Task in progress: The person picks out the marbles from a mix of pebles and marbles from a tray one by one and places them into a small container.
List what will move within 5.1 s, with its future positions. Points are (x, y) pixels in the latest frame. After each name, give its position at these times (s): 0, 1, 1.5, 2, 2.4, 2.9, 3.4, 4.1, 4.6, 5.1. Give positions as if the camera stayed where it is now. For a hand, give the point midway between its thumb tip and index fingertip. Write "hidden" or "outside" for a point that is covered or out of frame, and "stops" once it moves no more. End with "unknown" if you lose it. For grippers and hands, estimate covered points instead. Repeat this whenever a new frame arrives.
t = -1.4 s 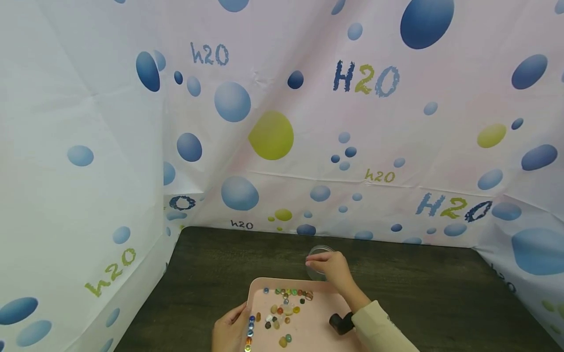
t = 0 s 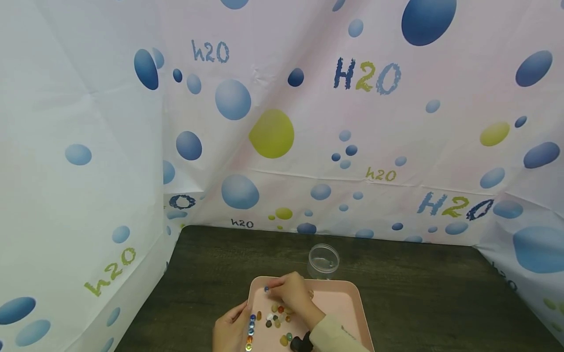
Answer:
blue glass marble: (266, 288) hidden hidden (284, 270) (301, 263) (322, 253) (325, 254) hidden hidden hidden
right hand: (266, 290) (253, 294) (260, 284) (285, 269) (305, 258) (323, 251) stops

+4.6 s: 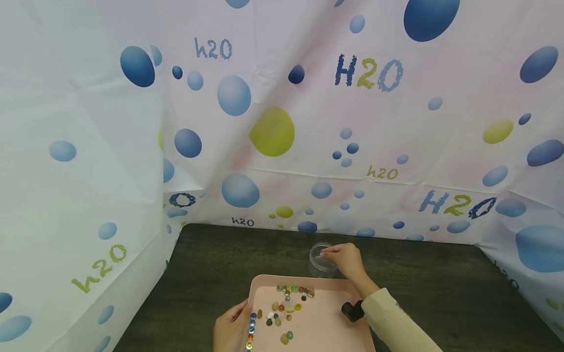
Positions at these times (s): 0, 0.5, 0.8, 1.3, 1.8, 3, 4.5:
clear glass marble: (287, 292) (287, 292) (287, 292) (287, 292) (287, 292) hidden (302, 276)
right hand: (321, 255) (325, 253) (320, 259) (302, 276) (288, 285) (277, 293) (306, 274)

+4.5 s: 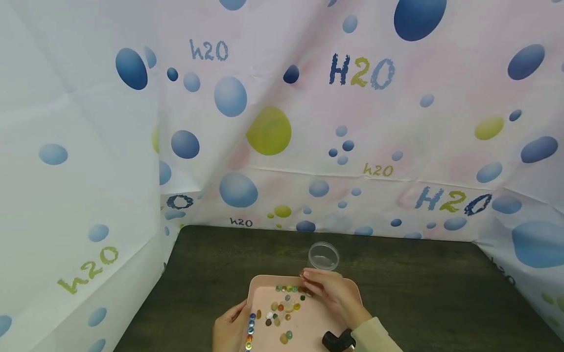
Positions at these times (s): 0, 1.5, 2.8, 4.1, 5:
clear glass marble: (301, 275) (321, 255) hidden hidden hidden
pale green glass marble: (279, 287) (279, 287) (279, 287) (278, 287) (264, 287)
right hand: (305, 272) (320, 256) (314, 259) (279, 284) (266, 287)

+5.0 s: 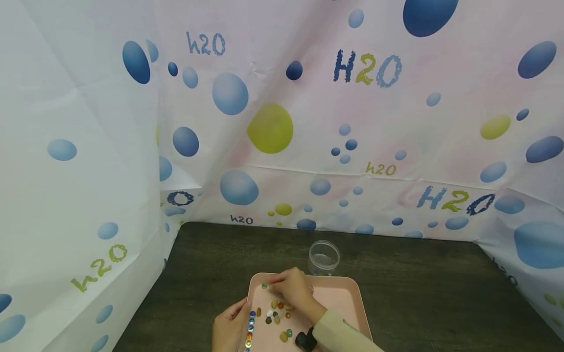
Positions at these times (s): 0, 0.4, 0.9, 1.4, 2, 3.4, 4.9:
pale green glass marble: (264, 286) (257, 288) (255, 297) (268, 284) (282, 269) (328, 251) hidden
right hand: (267, 286) (257, 286) (252, 297) (251, 295) (283, 268) (327, 248) (315, 256)

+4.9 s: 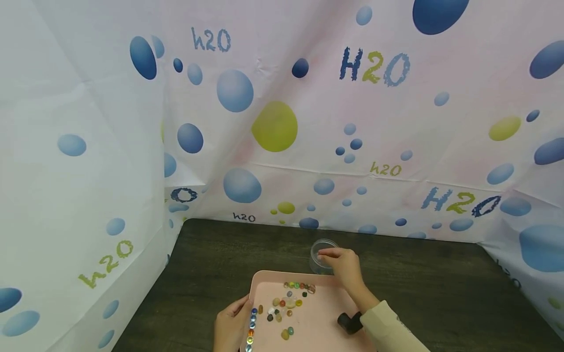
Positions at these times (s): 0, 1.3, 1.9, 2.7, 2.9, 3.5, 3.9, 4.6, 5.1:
red-orange glass marble: (301, 286) (302, 285) (298, 284) (298, 285) (296, 287) hidden hidden (317, 262) (331, 252)
right hand: (318, 256) (299, 283) (297, 285) (295, 287) (293, 288) (292, 289) (295, 281) (318, 261) (332, 249)

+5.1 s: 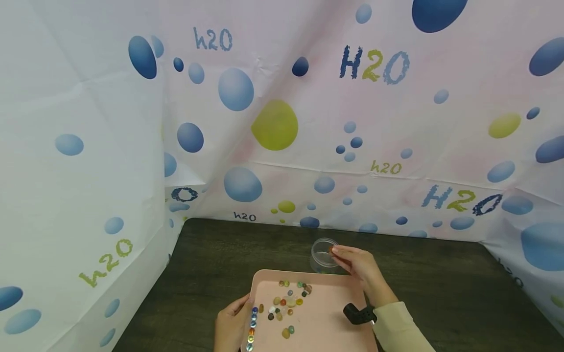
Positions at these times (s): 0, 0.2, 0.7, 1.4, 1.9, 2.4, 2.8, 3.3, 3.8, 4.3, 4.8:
bright green glass marble: (300, 284) (300, 284) (300, 284) (300, 284) (300, 284) (300, 284) (300, 284) (298, 284) (293, 282) (290, 283) (288, 285)
right hand: (333, 248) (332, 246) (325, 249) (321, 250) (323, 254) (308, 266) (302, 278) (299, 282) (292, 282) (288, 284) (285, 285)

